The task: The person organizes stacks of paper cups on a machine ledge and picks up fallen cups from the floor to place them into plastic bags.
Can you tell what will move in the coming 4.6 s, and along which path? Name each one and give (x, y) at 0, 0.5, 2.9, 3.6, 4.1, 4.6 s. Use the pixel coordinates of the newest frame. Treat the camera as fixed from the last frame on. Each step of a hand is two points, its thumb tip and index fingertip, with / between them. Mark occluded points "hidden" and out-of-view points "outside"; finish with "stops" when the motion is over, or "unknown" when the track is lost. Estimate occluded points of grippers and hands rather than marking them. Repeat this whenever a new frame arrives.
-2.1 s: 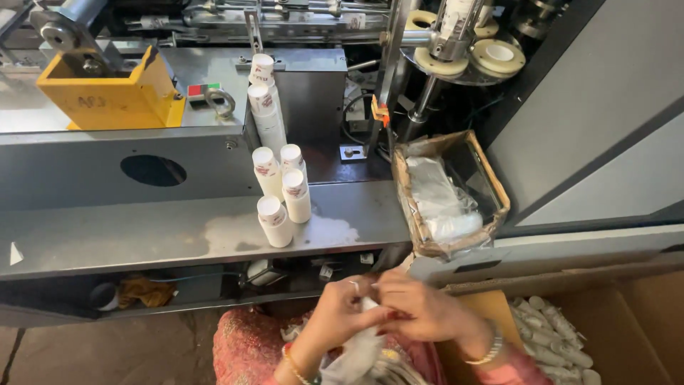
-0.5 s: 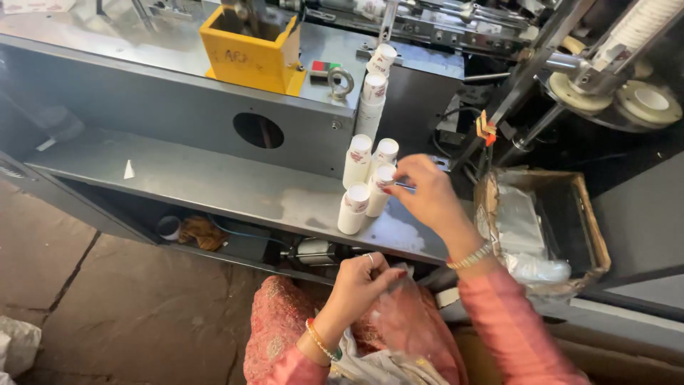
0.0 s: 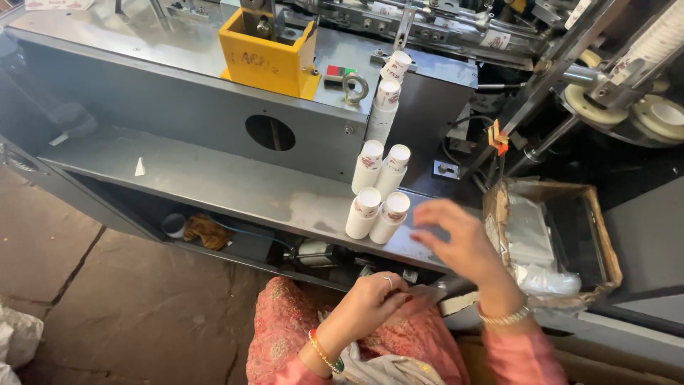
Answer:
clear plastic bag: (419, 302) (464, 279) hidden (430, 252) (428, 264) (431, 267)
long stack of paper cups: hidden hidden hidden hidden (505, 119) (410, 94)
left hand: (405, 297)/(402, 292) (425, 311)/(427, 310) unknown
right hand: (413, 237)/(418, 221) (496, 256)/(487, 251) outside unknown

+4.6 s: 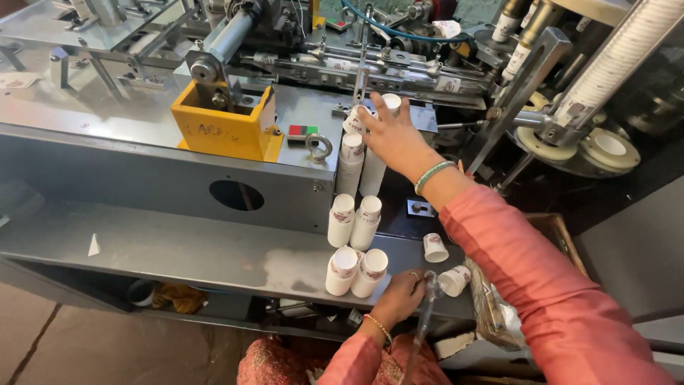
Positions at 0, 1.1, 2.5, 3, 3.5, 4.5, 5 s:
clear plastic bag: (421, 326) (402, 350) (421, 334) (413, 327) (405, 333) (315, 373) hidden
stack of paper cups: (366, 222) (366, 222) (366, 222) (374, 225) (381, 222) (395, 222) (386, 220)
long stack of paper cups: (377, 150) hidden (388, 175) (378, 176) (376, 169) (374, 181) (374, 181)
left hand: (423, 282)/(425, 280) (408, 273)/(415, 268) (443, 312)/(444, 313) (436, 307)/(441, 309) (431, 309)/(439, 309) (320, 316)/(331, 319) (341, 290)/(328, 268)
right hand: (378, 142)/(372, 136) (393, 245)/(386, 213) (383, 192)/(396, 176) (384, 238)/(366, 219) (375, 159)/(386, 136) (388, 244)/(397, 220) (373, 294)/(371, 258)

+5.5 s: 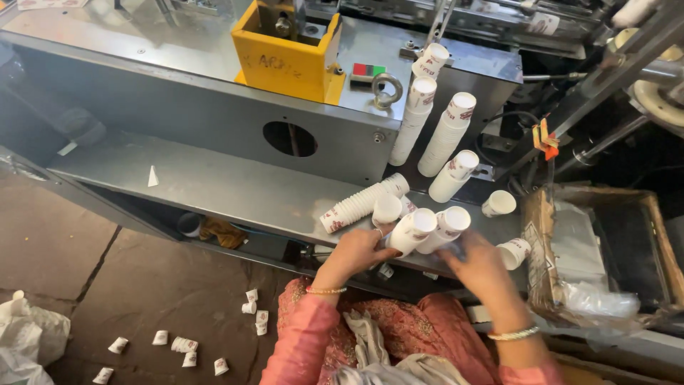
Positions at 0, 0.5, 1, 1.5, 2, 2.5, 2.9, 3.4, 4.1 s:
clear plastic bag: hidden hidden (356, 270) (384, 261) (411, 271) (417, 276) (389, 269) (382, 295) hidden
stack of paper cups: (361, 204) (361, 204) (367, 199) (380, 192) (437, 125) (523, 141) (480, 186) (492, 184) (487, 182)
short stack of paper cups: (386, 211) (383, 219) (324, 215) (349, 185) (345, 158) hidden hidden hidden hidden
printed paper cup: hidden (400, 208) (400, 208) (400, 208) (400, 208) (397, 207) (394, 206) (380, 206) hidden
left hand: (397, 255)/(395, 229) (374, 235)/(365, 232) (332, 228)/(333, 226) (347, 196)/(350, 199) (333, 174)/(345, 180) (408, 181)/(422, 188) (392, 213)/(384, 201) (368, 222)/(372, 225) (414, 241)/(390, 221)
right hand: (444, 248)/(461, 233) (413, 178)/(412, 170) (394, 194)/(386, 178) (396, 203)/(381, 179) (433, 171)/(426, 124) (485, 188)/(484, 151) (463, 205)/(489, 185) (523, 256)/(523, 229) (501, 173)/(517, 141)

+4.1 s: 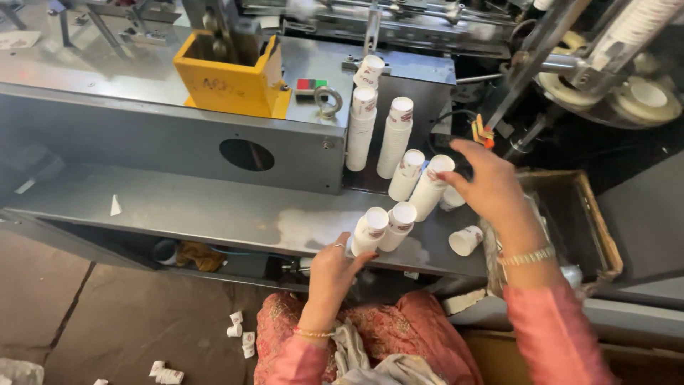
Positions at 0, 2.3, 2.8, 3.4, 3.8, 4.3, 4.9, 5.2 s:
clear plastic bag: hidden (311, 268) (314, 272) (311, 269) (312, 268) (435, 320) (416, 324) (385, 373)
stack of paper cups: (369, 232) (353, 226) stops
long stack of paper cups: hidden hidden (419, 127) (362, 130) (354, 149) stops
stack of paper cups: hidden hidden hidden hidden (411, 70) (548, 244) (447, 234) (409, 231)
left hand: (371, 251)/(348, 234) (308, 217)/(309, 210) (308, 216)/(310, 211) (309, 219)/(310, 213) (308, 219)/(309, 213) (463, 249)/(452, 255) (415, 254)/(421, 262) (389, 315)/(395, 321)

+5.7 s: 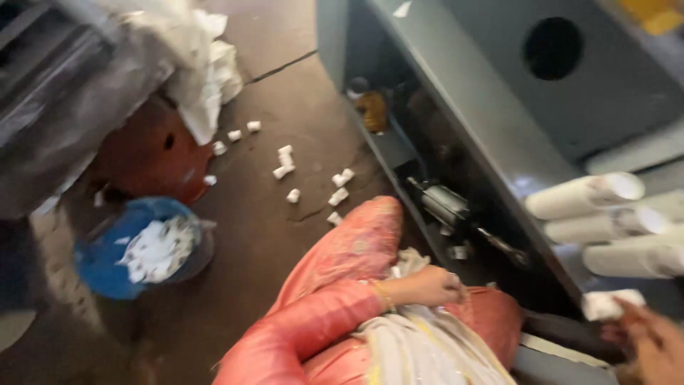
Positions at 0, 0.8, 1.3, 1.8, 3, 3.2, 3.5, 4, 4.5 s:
clear plastic bag: hidden hidden hidden hidden (306, 205) (307, 207) (299, 208) (290, 210) (307, 210)
printed paper cup: (611, 305) outside hidden hidden hidden hidden hidden hidden hidden
short stack of paper cups: (286, 161) (286, 161) (286, 161) (286, 161) (291, 157) (303, 163) (291, 171) hidden hidden
printed paper cup: (284, 151) (284, 151) (284, 151) (284, 151) (284, 151) (284, 151) (284, 151) (292, 148) (289, 166)
left hand: (459, 297)/(462, 300) (411, 311)/(412, 314) (357, 313)/(359, 312) (308, 331)/(314, 329) (293, 175)/(293, 179) (290, 174)/(293, 177) stops
right hand: (624, 320)/(612, 306) (663, 259)/outside (664, 278)/outside (409, 257)/(409, 248) (301, 170)/(295, 167) (313, 173)/(305, 170) (299, 176)/(289, 172) (291, 154)/(287, 151) (287, 170)/(283, 161)

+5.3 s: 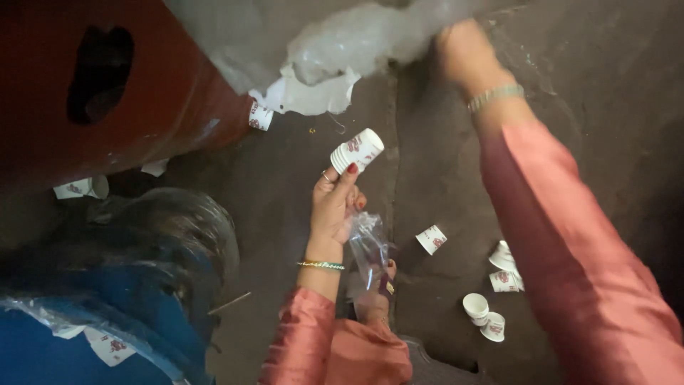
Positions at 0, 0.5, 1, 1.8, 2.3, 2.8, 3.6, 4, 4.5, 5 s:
clear plastic bag: (367, 251) (370, 247) (353, 230) (343, 241) (340, 258) (334, 263) (367, 295) (383, 297) (438, 303) (443, 313)
printed paper cup: (355, 153) (352, 148) (305, 145) (250, 195) (237, 208) (238, 218) (388, 224) (440, 227) (552, 243) (543, 243)
printed paper cup: hidden hidden hidden (247, 95) (273, 128) (269, 181) hidden hidden hidden hidden
printed paper cup: (431, 240) (431, 240) (431, 240) (431, 240) hidden hidden hidden (456, 233) (505, 256) hidden
printed paper cup: hidden hidden hidden hidden (538, 223) (538, 223) (538, 223) (538, 223) (538, 223) (526, 243)
left hand: (354, 168)/(357, 166) (344, 167)/(347, 163) (317, 158)/(318, 160) (281, 187)/(287, 184) (276, 200)/(280, 195) (272, 207)/(277, 202) (373, 225)/(379, 224) (392, 230)/(398, 227) (473, 255)/(474, 253) (464, 255)/(468, 256)
right hand: (441, 53)/(437, 43) (381, 132)/(362, 116) (379, 113)/(348, 92) (302, 113)/(290, 101) (299, 144)/(271, 127) (279, 182)/(253, 161) (438, 241)/(422, 233) (477, 243)/(458, 218) (507, 275)/(510, 239) (521, 243)/(530, 244)

